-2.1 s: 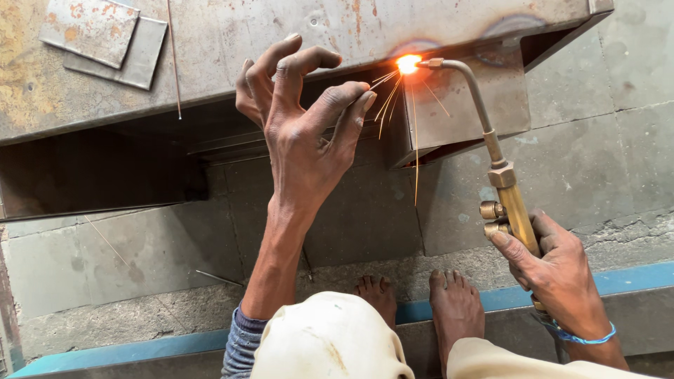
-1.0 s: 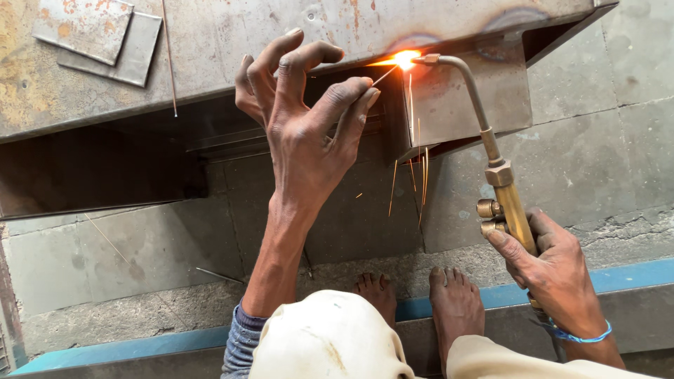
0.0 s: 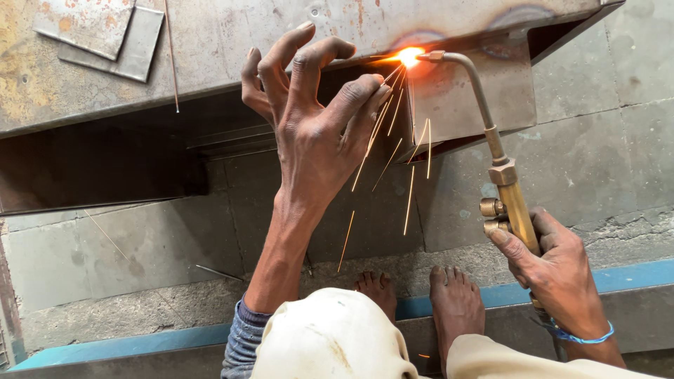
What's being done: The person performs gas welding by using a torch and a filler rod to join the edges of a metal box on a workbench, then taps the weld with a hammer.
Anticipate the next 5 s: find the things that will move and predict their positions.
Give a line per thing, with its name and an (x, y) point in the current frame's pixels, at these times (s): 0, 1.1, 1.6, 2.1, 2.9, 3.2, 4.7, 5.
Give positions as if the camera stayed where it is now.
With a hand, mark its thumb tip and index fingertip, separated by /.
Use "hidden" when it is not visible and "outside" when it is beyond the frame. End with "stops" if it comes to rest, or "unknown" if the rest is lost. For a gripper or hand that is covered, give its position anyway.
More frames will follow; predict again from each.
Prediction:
short thin filler rod: (391, 74) (389, 74) (390, 74) (391, 74) (388, 72) (394, 71) (295, 86) (322, 83)
left hand: (389, 93)/(380, 92) (384, 92)/(375, 87) (388, 92)/(379, 93) (388, 92)/(381, 91) (385, 90)/(379, 89) (390, 88)/(383, 87) (273, 116)/(262, 118) (307, 114)/(293, 122)

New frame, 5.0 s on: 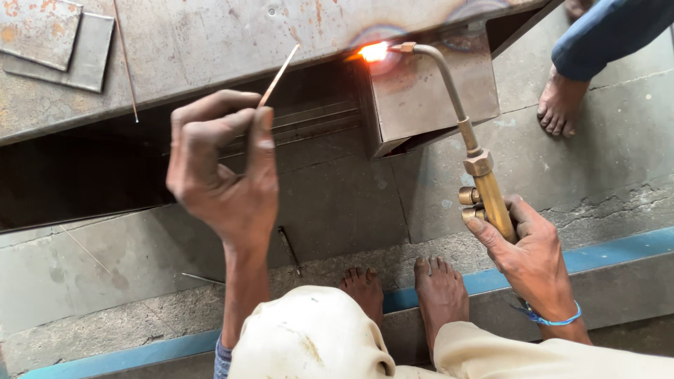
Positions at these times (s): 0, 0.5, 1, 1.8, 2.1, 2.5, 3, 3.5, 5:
brass gas welding torch: (478, 163) (479, 163) (477, 162) (478, 164) (478, 164) (507, 201) (514, 235) stops
short thin filler rod: (278, 77) (369, 75) (369, 72) (321, 47) (265, 61) (315, 134) (361, 162) (355, 162) (351, 162)
left hand: (266, 110)/(252, 119) (367, 98)/(359, 108) (365, 99)/(362, 102) (290, 81)/(284, 96) (227, 82)/(231, 107) (276, 162)/(264, 163) (341, 187)/(329, 181) (339, 185)/(324, 180) (338, 181)/(322, 176)
right hand: (470, 220)/(477, 212) (471, 221)/(475, 210) (470, 221)/(475, 212) (469, 220)/(474, 213) (471, 221)/(478, 217) (499, 260)/(501, 241) (517, 288)/(520, 265) (510, 292)/(516, 267) (513, 291)/(516, 269)

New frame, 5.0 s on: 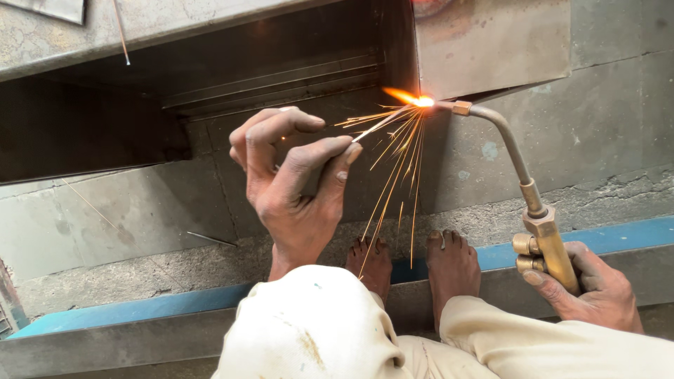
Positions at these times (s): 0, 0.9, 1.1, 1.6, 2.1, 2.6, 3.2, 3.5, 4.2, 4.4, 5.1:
brass gas welding torch: (539, 220) (537, 221) (538, 220) (540, 220) (545, 210) outside (273, 175) (227, 220) (241, 201) (246, 204) (247, 196)
short thin filler rod: (379, 124) (386, 124) (386, 123) (383, 124) (369, 113) outside outside hidden hidden hidden hidden
ball-peen hammer with wooden handle: hidden hidden hidden hidden hidden hidden hidden hidden (390, 181) (401, 165) (375, 152)
left hand: (369, 151)/(350, 143) (373, 147)/(357, 141) (372, 146)/(355, 141) (371, 147)/(353, 146) (354, 134)/(333, 134) outside (391, 245)/(388, 247) (336, 234)/(339, 241) (335, 230)/(335, 232) (338, 230)/(337, 230) (337, 220)/(335, 228)
right hand: (533, 278)/(539, 254) (531, 278)/(539, 252) (532, 276)/(536, 249) (532, 277)/(539, 252) (533, 265)/(544, 238) (466, 259)/(470, 243) (481, 153)/(497, 138) (462, 245)/(465, 226) (384, 225)/(399, 202) (382, 216)/(397, 199) (373, 194)/(388, 174)

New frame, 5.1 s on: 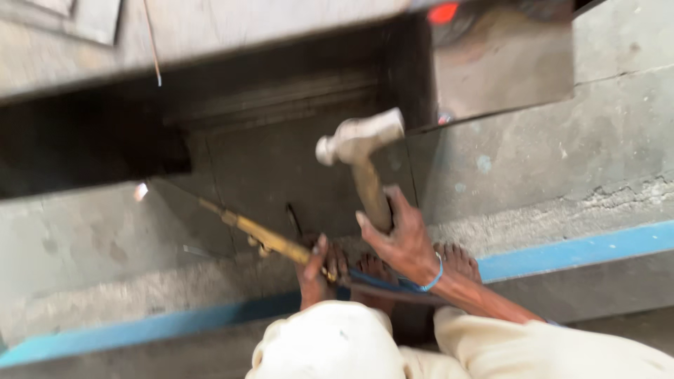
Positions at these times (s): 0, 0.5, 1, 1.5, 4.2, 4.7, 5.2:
brass gas welding torch: (230, 218) (228, 222) (240, 211) (249, 218) (268, 191) (321, 199) (329, 189)
ball-peen hammer with wooden handle: (364, 171) (359, 101) (447, 159) outside hidden hidden hidden
left hand: (324, 240)/(322, 249) (322, 239)/(321, 249) (334, 234)/(335, 244) (340, 237)/(344, 246) (281, 221)/(300, 195) (333, 210)/(340, 203) (341, 199)/(350, 194)
right hand: (363, 211)/(377, 192) (344, 155)/(357, 145) (405, 241)/(402, 216) (465, 261)/(470, 246) unknown

